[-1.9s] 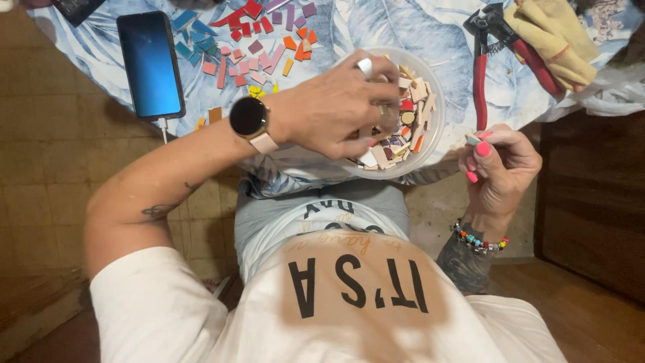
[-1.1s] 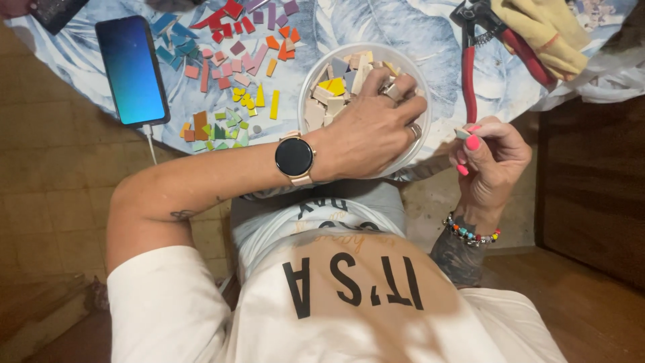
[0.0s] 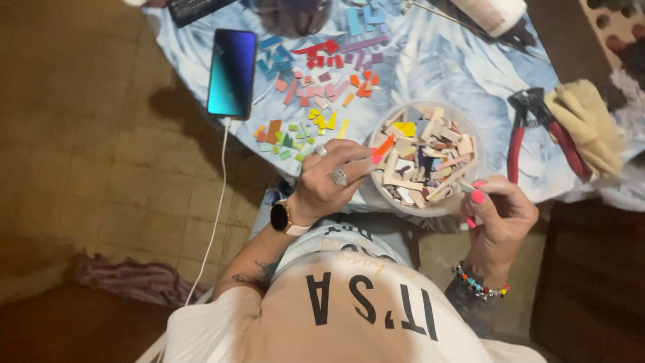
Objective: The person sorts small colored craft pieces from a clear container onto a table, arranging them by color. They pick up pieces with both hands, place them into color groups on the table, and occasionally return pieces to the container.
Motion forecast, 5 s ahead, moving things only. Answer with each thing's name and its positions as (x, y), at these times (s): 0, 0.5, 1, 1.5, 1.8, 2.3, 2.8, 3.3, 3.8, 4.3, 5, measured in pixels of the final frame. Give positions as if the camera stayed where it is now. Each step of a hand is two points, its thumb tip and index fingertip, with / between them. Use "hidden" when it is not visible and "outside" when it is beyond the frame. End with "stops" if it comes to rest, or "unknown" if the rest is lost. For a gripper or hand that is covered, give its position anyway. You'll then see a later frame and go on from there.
small gray-green tile piece: (467, 187) (472, 189) (510, 200) (503, 206) (497, 200) (495, 200) (498, 196) (505, 192) (506, 191) (508, 191) (511, 190)
left hand: (369, 165)/(372, 162) (371, 176)/(377, 172) (415, 195)/(414, 182) (452, 177)/(443, 169) (421, 158)/(412, 165) (435, 164)/(430, 161) (427, 180)/(430, 179) (438, 186)/(445, 189) (413, 172)/(410, 175) (408, 176)/(406, 182) (410, 181)/(438, 181)
right hand: (475, 190)/(475, 191) (481, 193)/(481, 193) (518, 205)/(517, 206) (510, 209)/(513, 210) (505, 204)/(508, 205) (504, 204)/(508, 205) (507, 200)/(509, 201) (512, 196)/(512, 195) (513, 195)/(514, 196) stops

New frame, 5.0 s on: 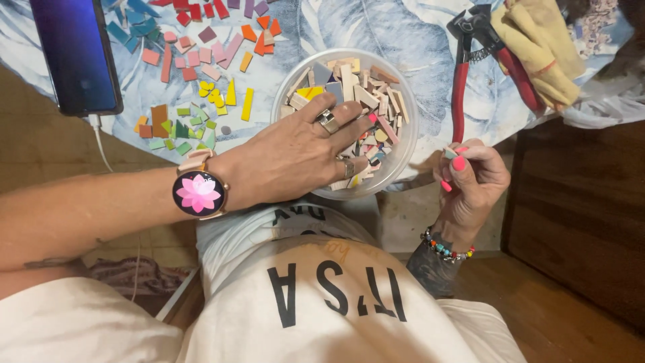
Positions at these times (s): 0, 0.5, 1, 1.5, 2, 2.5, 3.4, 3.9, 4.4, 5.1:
small gray-green tile piece: (450, 153) (449, 153) (449, 153) (450, 155) (442, 154) (446, 154) (437, 151) (436, 139) hidden hidden
left hand: (331, 163)/(364, 157) (341, 151)/(342, 145) (349, 152)/(353, 142) (370, 129)/(354, 133) (373, 152)/(375, 145) (364, 145)/(363, 141) (277, 24)/(267, 30) (288, 1)/outside (265, 171)/(263, 171) (252, 157)/(247, 157)
right hand: (456, 158)/(457, 157) (456, 158)/(457, 156) (456, 157)/(457, 156) (456, 162)/(457, 161) (450, 159)/(452, 157) (451, 158)/(454, 157) (441, 157)/(444, 156) (440, 144)/(445, 145) (357, 7)/(348, 17) (260, 42)/(249, 21)

